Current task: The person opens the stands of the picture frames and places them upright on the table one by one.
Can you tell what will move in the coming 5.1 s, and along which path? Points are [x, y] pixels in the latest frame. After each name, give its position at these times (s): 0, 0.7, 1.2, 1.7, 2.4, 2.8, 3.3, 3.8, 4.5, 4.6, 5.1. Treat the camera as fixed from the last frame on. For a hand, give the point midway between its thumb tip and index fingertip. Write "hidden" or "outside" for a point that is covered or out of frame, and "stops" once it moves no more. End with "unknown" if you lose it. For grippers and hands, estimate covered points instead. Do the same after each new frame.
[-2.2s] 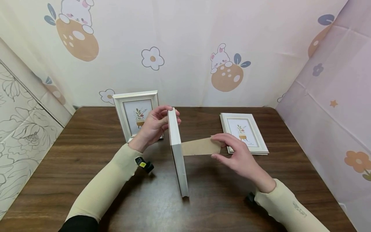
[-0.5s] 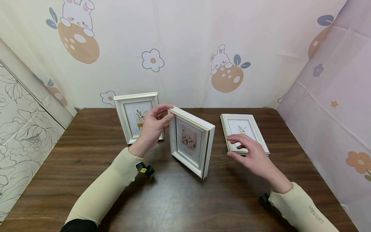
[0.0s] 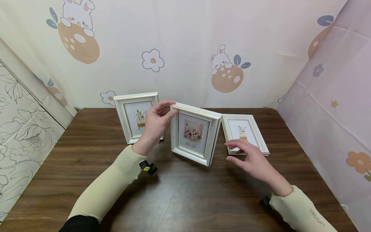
white picture frame with pink flower photo: [194, 134] [195, 122] stops
left hand: [181, 106] [184, 99] [185, 98] [184, 97] [180, 94] [178, 97] [183, 116] [179, 136] [181, 153] [182, 155] [173, 160]
right hand: [232, 152] [231, 157] [230, 157] [230, 156] [234, 154] [240, 148] [244, 141] [254, 128] [256, 117] [256, 116] [258, 114]

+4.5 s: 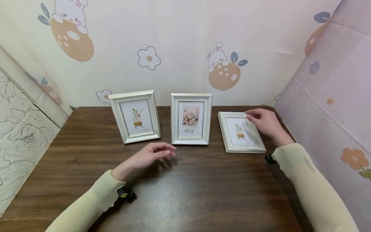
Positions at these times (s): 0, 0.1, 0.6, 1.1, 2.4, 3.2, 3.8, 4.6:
left hand: [178, 152] [178, 153] [170, 159] [166, 158] [160, 156] [154, 148] [151, 141] [156, 140]
right hand: [253, 115] [253, 114] [255, 112] [252, 114] [256, 112] [257, 110] [260, 108] [266, 108]

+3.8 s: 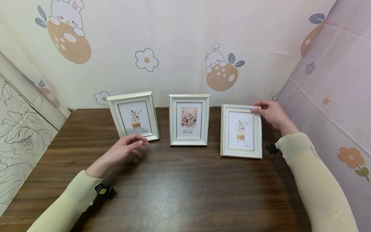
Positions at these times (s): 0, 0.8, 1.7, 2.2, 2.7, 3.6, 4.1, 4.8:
white picture frame with potted plant print: [241, 131] [241, 132] [236, 138] [236, 142] [237, 153] [234, 156] [235, 157] [238, 156]
left hand: [150, 142] [155, 141] [164, 152] [163, 152] [171, 150] [204, 170] [221, 179] [224, 181]
right hand: [258, 108] [263, 108] [261, 113] [263, 116] [266, 118] [260, 117] stops

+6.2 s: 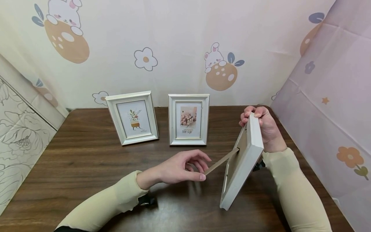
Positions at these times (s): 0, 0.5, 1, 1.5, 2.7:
white picture frame with potted plant print: [242, 160] [243, 161] [242, 157] [250, 146] [247, 118]
left hand: [214, 171] [212, 169] [203, 165] [183, 162] [167, 155]
right hand: [264, 119] [265, 119] [268, 118] [279, 117] [280, 100]

